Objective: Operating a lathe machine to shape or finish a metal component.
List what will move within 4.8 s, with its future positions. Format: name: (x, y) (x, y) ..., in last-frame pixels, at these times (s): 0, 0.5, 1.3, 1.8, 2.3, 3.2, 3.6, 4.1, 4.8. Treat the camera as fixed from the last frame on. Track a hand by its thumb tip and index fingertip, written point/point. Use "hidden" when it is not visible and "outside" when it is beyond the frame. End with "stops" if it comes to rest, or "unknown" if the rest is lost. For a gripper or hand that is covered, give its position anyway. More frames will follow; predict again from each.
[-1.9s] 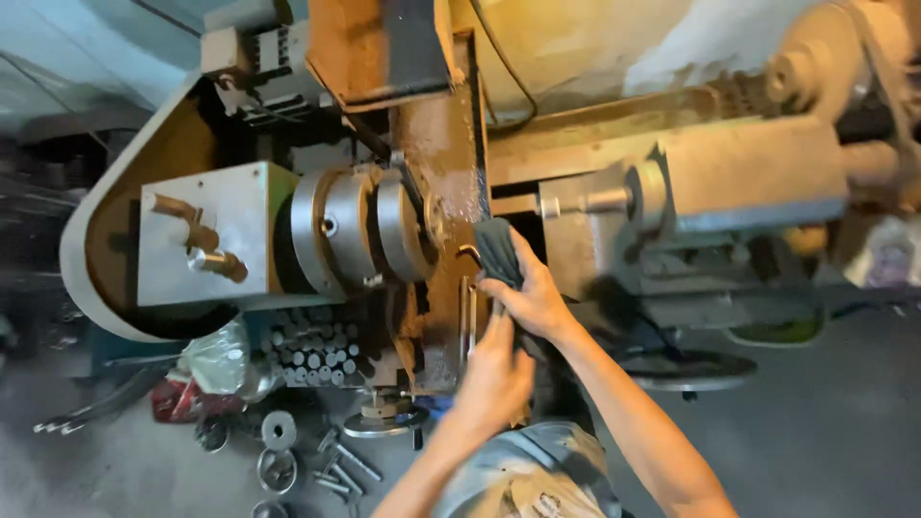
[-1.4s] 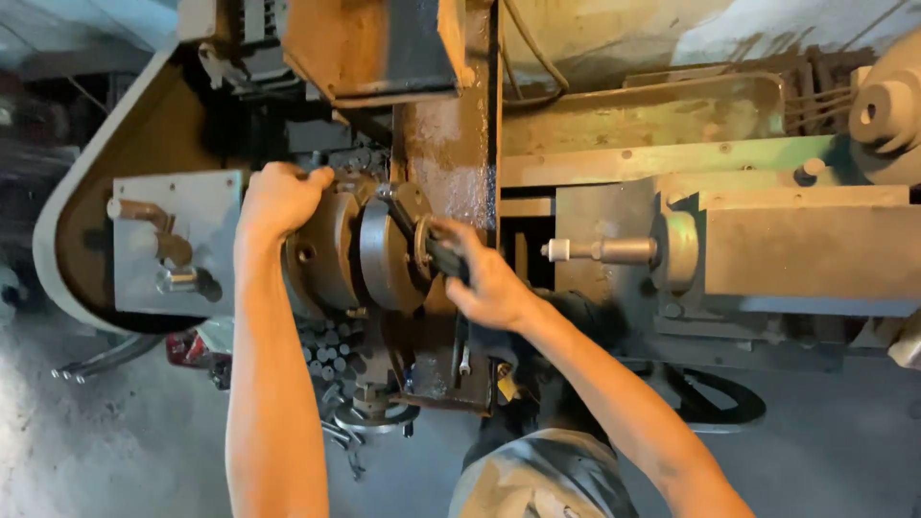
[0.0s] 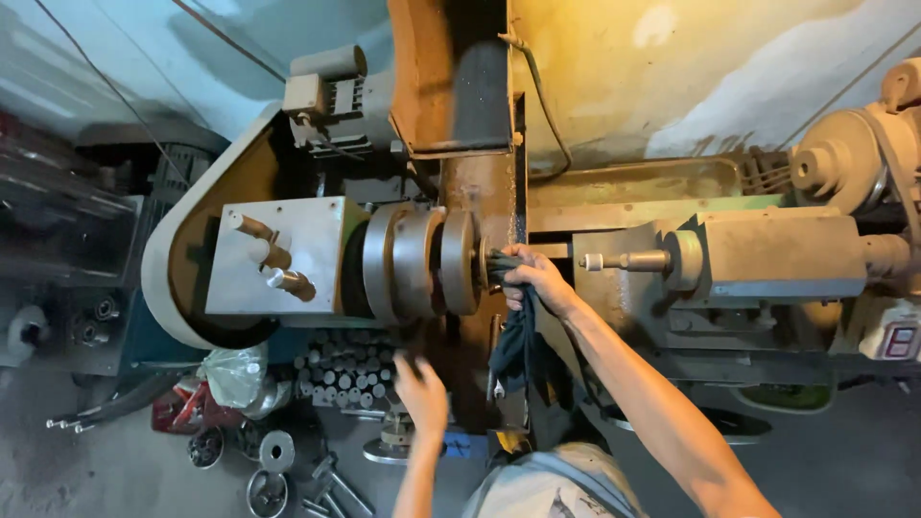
dark cloth rag: (518, 338) (557, 350) (598, 388) (661, 407) (560, 359) (544, 352) (556, 399) (454, 420) (376, 352)
round lathe chuck: (424, 262) (424, 262) (424, 262) (424, 262) (400, 282) (413, 265) stops
left hand: (421, 362)/(407, 348) (485, 393)/(485, 375) (626, 353)/(621, 334) (599, 375)/(609, 350) (383, 222)/(365, 232) (484, 373)/(481, 351) (528, 411)/(509, 349) (456, 441)/(449, 424) (378, 368)/(324, 338)
right hand: (508, 277)/(501, 255) (562, 298)/(537, 272) (682, 409)/(685, 400) (759, 432)/(718, 408) (501, 311)/(496, 248) (512, 293)/(502, 258) (536, 360)/(524, 308) (360, 482)/(358, 417) (305, 289)/(280, 257)

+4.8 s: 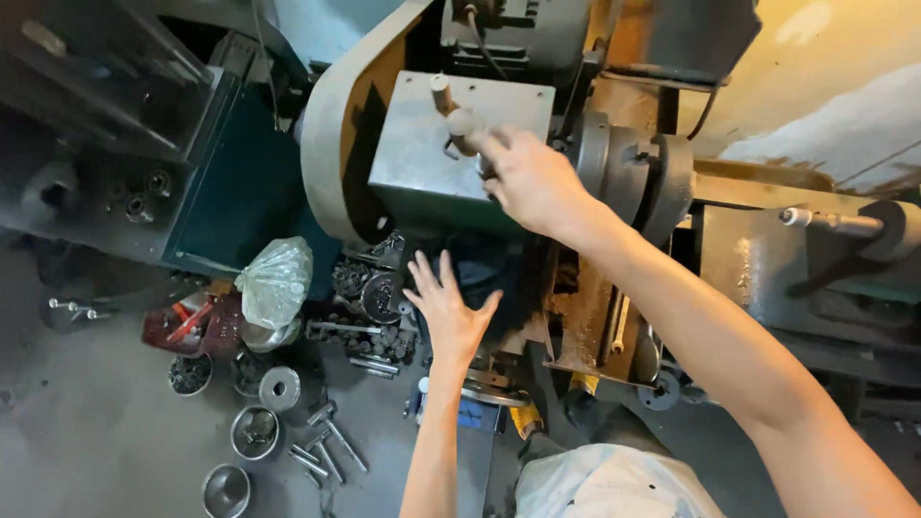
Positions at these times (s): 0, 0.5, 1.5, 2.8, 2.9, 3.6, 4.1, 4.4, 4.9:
dark cloth rag: (475, 285) (488, 325) stops
round lathe chuck: (636, 180) (636, 180) (607, 226) (597, 228) (599, 226) (590, 222) (583, 216) (609, 203) (609, 203)
steel cylindrical pin: (485, 163) (600, 262) (631, 257) (615, 256) (615, 256) (615, 256) (604, 243) (599, 246) (590, 250)
needle roller bearing cage: (486, 171) (585, 268) (632, 249) hidden hidden hidden hidden hidden hidden
left hand: (496, 296)/(446, 254) (590, 280)/(590, 247) (579, 198)/(582, 190) (590, 214)/(590, 197) (596, 214)/(590, 198) (597, 208)/(588, 199) (592, 195)/(586, 185) (593, 236)/(599, 222) (669, 266)/(648, 227)
right hand: (487, 183)/(476, 140) (595, 278)/(588, 255) (637, 262)/(640, 245) (672, 186)/(617, 199) (666, 171)/(605, 189) (614, 189)/(575, 201) (619, 219)/(597, 232) (659, 220)/(623, 219) (621, 211)/(600, 213)

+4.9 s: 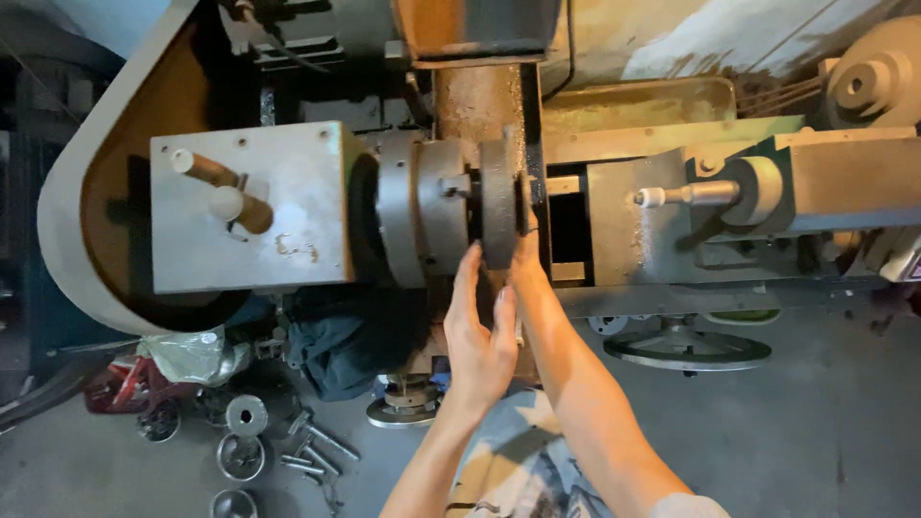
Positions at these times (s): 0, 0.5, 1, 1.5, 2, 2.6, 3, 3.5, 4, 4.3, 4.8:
round lathe chuck: (449, 201) (439, 219) (489, 225) (476, 227) (470, 227) (469, 227) (476, 229) (461, 203) stops
steel cylindrical pin: (478, 233) (474, 235) (483, 250) (504, 234) hidden hidden hidden (573, 249) (305, 232) (272, 178) (317, 195)
needle roller bearing cage: hidden hidden hidden hidden hidden hidden hidden (564, 249) (288, 237) (252, 259) (252, 259)
left hand: (505, 294)/(477, 250) (519, 258)/(467, 246) (540, 231)/(516, 248) (530, 233)/(507, 238) (523, 236)/(503, 237) (523, 238)/(503, 243) (530, 236)/(512, 245) (497, 334)/(479, 298) (373, 357)/(380, 356) (359, 370)/(343, 386) (343, 341)/(293, 327)
right hand: (497, 188)/(478, 192) (471, 215)/(462, 219) (488, 219)/(479, 223) (501, 241)/(503, 229) (509, 268)/(483, 248) (506, 269)/(486, 246) (506, 273)/(485, 249) (569, 274)/(571, 267) (304, 250)/(301, 227) (288, 226)/(279, 196) (336, 352)/(310, 329)

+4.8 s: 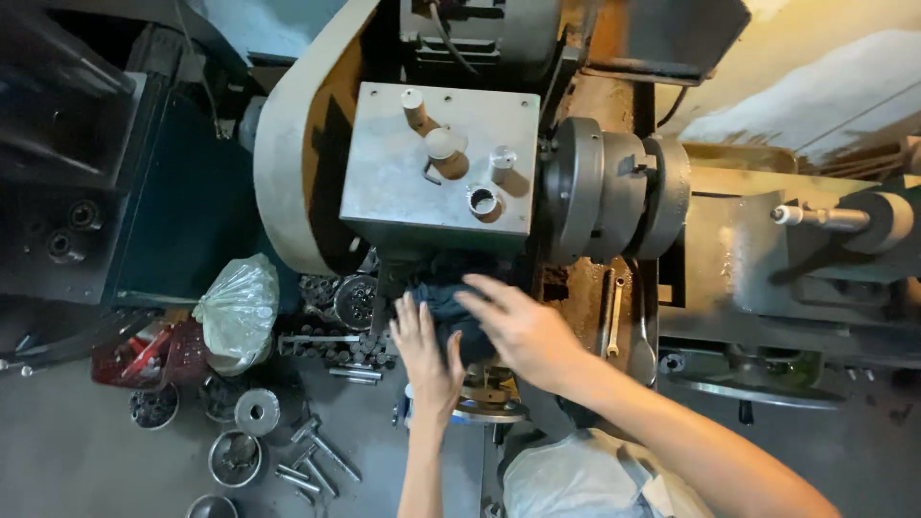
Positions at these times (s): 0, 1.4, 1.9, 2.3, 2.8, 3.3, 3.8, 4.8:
brown sandpaper roll: hidden hidden hidden hidden hidden (569, 383) (556, 411) (528, 469)
left hand: (451, 328)/(418, 303) (586, 470)/(571, 453) (563, 405)/(551, 398) (545, 393)/(535, 386) (546, 389)/(538, 383) (511, 414)/(517, 383) (515, 420)/(520, 403) (545, 472)/(510, 464)
right hand: (487, 313)/(466, 288) (596, 466)/(586, 456) (555, 336)/(560, 335) (569, 244)/(575, 238) (588, 236)/(588, 227) (608, 395)/(612, 390) (578, 422)/(572, 386) (533, 456)/(525, 451)

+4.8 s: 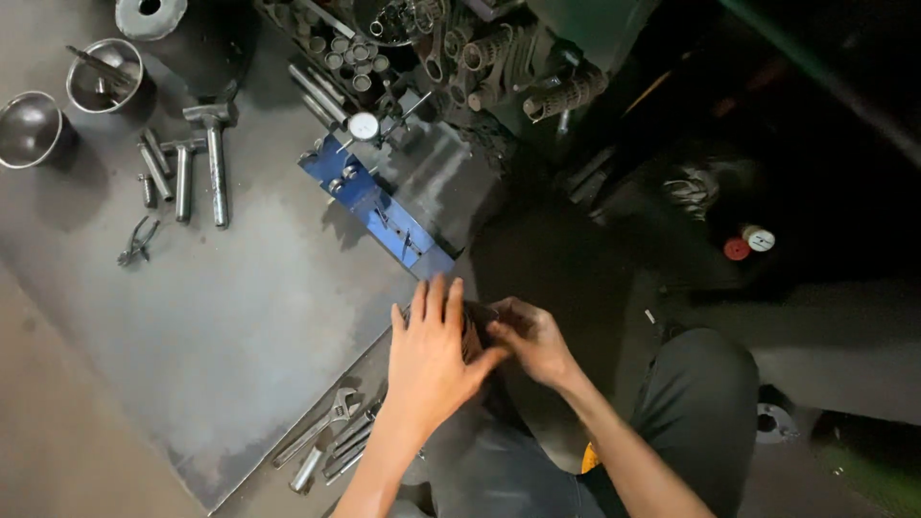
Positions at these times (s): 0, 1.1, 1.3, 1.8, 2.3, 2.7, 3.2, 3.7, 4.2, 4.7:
brown sandpaper roll: (468, 331) (422, 302) (418, 308) (370, 343) (452, 350) (541, 316) (850, 208) hidden hidden hidden
small sandpaper strip: hidden hidden hidden (523, 364) (447, 260) (463, 221) (582, 205) (565, 285) (544, 306) (576, 301)
left hand: (494, 349)/(452, 283) (491, 288)/(482, 284) (490, 291)/(488, 286) (452, 341)/(442, 333) (438, 253)/(434, 263) (487, 212)/(492, 241) (590, 226)/(589, 203) (568, 325)/(558, 311) (548, 344)/(536, 332) (576, 340)/(572, 330)
right hand: (491, 332)/(485, 318) (499, 283)/(495, 279) (497, 284)/(498, 286) (514, 291)/(515, 292) (485, 312)/(489, 253) (540, 389)/(595, 271) (828, 209)/(856, 210) (791, 133)/(819, 126) (721, 166)/(746, 156) (707, 115)/(735, 99)

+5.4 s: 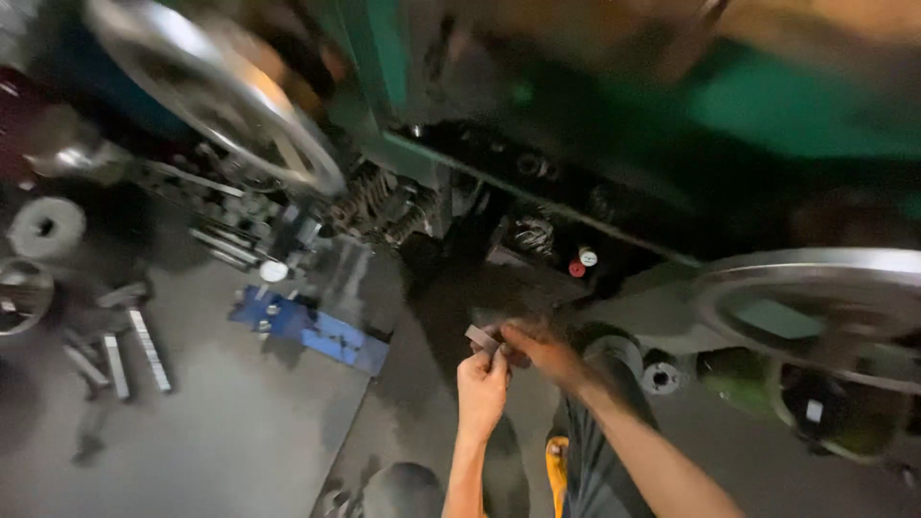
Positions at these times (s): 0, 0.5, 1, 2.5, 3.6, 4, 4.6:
small sandpaper strip: (482, 340) (735, 404) outside (657, 2) outside outside outside
left hand: (504, 348)/(506, 380) (750, 438)/(734, 430) outside (564, 48)/(545, 36) unknown
right hand: (508, 330)/(485, 335) (773, 329)/(739, 308) outside outside outside outside outside

